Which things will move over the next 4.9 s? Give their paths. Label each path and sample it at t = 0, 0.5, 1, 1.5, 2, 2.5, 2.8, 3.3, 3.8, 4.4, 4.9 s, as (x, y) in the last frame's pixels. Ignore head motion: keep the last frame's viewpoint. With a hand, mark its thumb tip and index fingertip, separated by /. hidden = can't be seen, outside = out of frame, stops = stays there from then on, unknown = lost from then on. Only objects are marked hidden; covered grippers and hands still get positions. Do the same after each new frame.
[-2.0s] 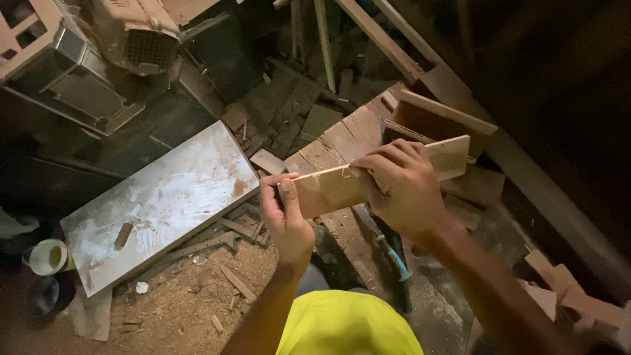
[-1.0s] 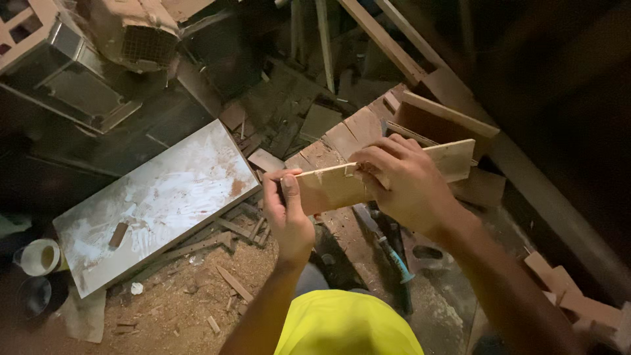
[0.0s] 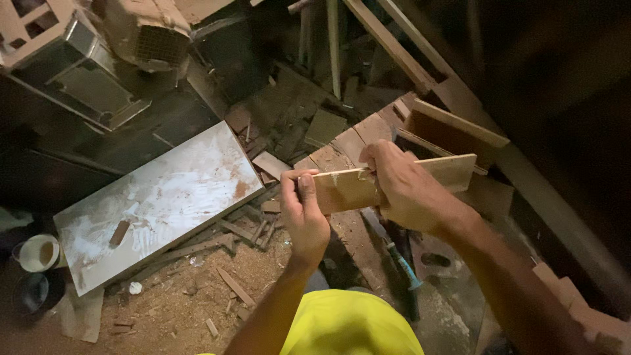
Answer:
light wooden board with notch: (387, 184) (386, 184) (381, 179) (389, 179) (394, 183) (397, 181) (393, 176) (390, 175) (395, 189) (408, 175) (409, 175)
left hand: (302, 176)/(314, 175) (300, 173)/(312, 172) (290, 175)/(303, 173) (281, 169)/(296, 171) (286, 175)/(302, 177) (282, 174)/(299, 176) (283, 173)/(299, 174) (284, 176)/(299, 176) (265, 213)/(279, 200) (274, 192)/(278, 169) (275, 189)/(283, 170)
right hand: (378, 197)/(367, 160) (373, 201)/(362, 171) (360, 179)/(357, 171) (407, 153)/(407, 129) (373, 185)/(369, 175) (384, 179)/(379, 161) (379, 176)/(380, 166) (385, 168)/(385, 159) (385, 200)/(385, 171) (402, 179)/(406, 165) (402, 179)/(405, 164)

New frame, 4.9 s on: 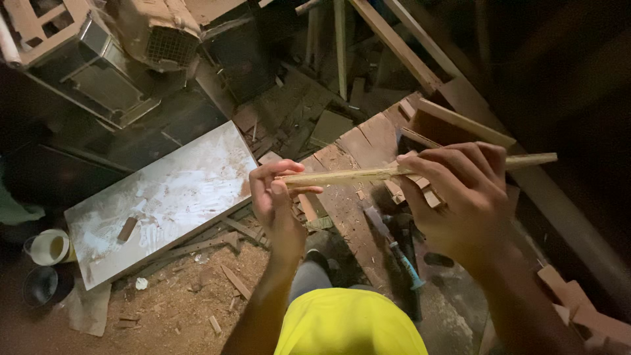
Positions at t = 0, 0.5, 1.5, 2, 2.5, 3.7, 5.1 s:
light wooden board with notch: (409, 171) (412, 176) (396, 199) (398, 209) (394, 214) (361, 225) (370, 221)
blue-handled chisel: (397, 251) (397, 251) (397, 251) (397, 251) (397, 251) (407, 255) (370, 194)
left hand: (277, 183)/(286, 166) (292, 170)/(281, 159) (349, 175)/(318, 136) (277, 161)/(321, 127) (339, 174)/(350, 173) (346, 219)/(357, 198) (385, 206)/(371, 206)
right hand: (402, 174)/(405, 160) (399, 180)/(400, 160) (388, 184)/(391, 179) (377, 194)/(384, 200) (375, 205)/(384, 208) (404, 268)/(414, 260) (412, 295)/(429, 295)

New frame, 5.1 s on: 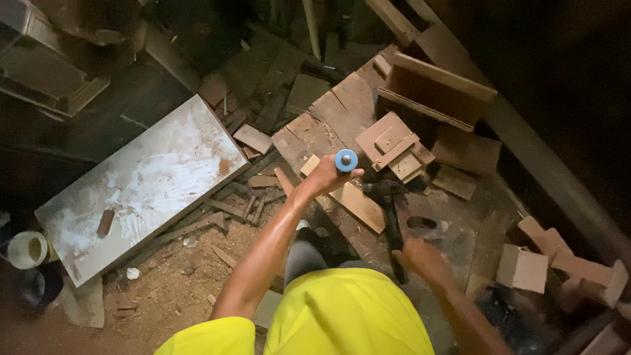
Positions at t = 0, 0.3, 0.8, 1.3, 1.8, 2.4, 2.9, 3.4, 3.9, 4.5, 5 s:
blue-handled chisel: (342, 167) (342, 167) (340, 164) (325, 155) (337, 160) stops
black claw hammer: (393, 227) (395, 229) (398, 225) (399, 184) (426, 177) (393, 185) (382, 186) (386, 177) (387, 183) (384, 186) (384, 188)
left hand: (362, 173)/(347, 174) (362, 171)/(345, 172) (363, 165)/(345, 169) (348, 150)/(341, 160) (355, 158)/(343, 164) (354, 162)/(344, 165) (353, 166)/(348, 162) (358, 163)/(345, 167) (356, 163)/(353, 161) (352, 163)/(348, 162) (354, 164)/(348, 163)
right hand: (395, 254)/(411, 251) (394, 260)/(413, 244) (400, 251)/(403, 249) (411, 227)/(419, 219) (416, 227)/(408, 227) (401, 215)/(405, 219) (396, 211)/(407, 231) (400, 210)/(401, 209) (400, 209)/(403, 226) (404, 215)/(412, 238) (398, 218)/(403, 230)

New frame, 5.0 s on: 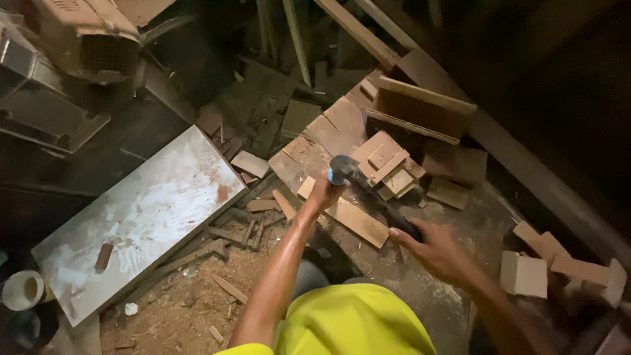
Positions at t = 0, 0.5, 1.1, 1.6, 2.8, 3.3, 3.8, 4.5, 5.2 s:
black claw hammer: (378, 204) (378, 206) (385, 193) (387, 194) (398, 190) (388, 189) (381, 189) (378, 198) (378, 191)
right hand: (395, 233)/(401, 244) (392, 243)/(397, 248) (402, 234)/(403, 245) (397, 241)/(396, 229) (393, 218)/(394, 224) (390, 207)/(390, 213) (386, 208)/(388, 217) (382, 210)/(386, 226) (378, 206)/(386, 223)

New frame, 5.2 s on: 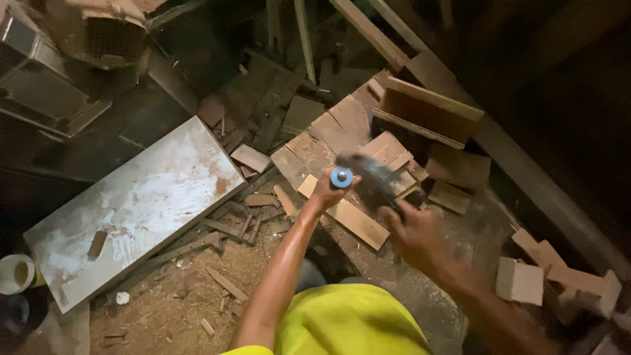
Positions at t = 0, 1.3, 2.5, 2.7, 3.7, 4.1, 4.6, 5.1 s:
black claw hammer: (382, 193) (395, 193) (392, 187) (381, 195) (375, 205) (373, 206) (373, 205) (373, 201)
left hand: (358, 179)/(348, 184) (357, 186)/(347, 193) (358, 184)/(341, 190) (358, 185)/(343, 190) (355, 189)/(346, 189) stops
right hand: (382, 209)/(388, 226) (387, 212)/(391, 229) (397, 210)/(401, 220) (381, 215)/(384, 221) (380, 226)/(390, 227) (382, 218)/(388, 228) (377, 226)/(389, 234) (384, 218)/(393, 233)

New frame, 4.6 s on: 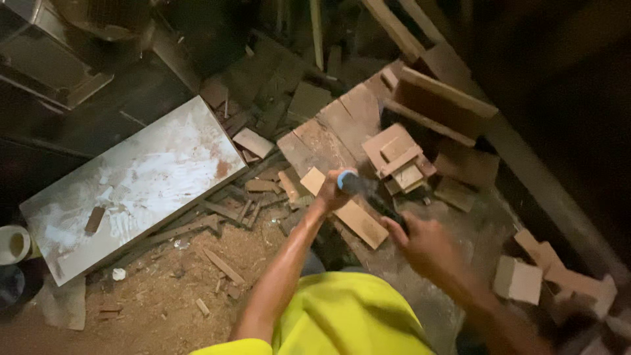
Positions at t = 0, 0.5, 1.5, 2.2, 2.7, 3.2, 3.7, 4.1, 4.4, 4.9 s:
blue-handled chisel: (343, 185) (340, 186) (344, 189) (339, 188) (343, 191) (317, 188) (329, 197) (332, 197) (334, 195) (335, 191)
black claw hammer: (382, 204) (382, 200) (398, 199) (377, 210) (399, 239) (392, 261) (389, 259) (389, 257) (412, 213) (439, 207)
left hand: (361, 186)/(355, 185) (360, 185)/(356, 182) (363, 187)/(355, 187) (362, 185)/(358, 183) (365, 189)/(354, 191) (335, 184)/(331, 195) (351, 195)/(342, 200) (356, 194)/(343, 200) (357, 191)/(342, 196) (359, 187)/(344, 195)
right hand: (385, 226)/(396, 234) (393, 219)/(400, 233) (397, 227)/(401, 238) (383, 224)/(390, 236) (394, 239)/(401, 264) (385, 256)/(393, 280) (384, 254)/(393, 278) (384, 250)/(394, 271) (401, 222)/(404, 226) (424, 225)/(428, 218)

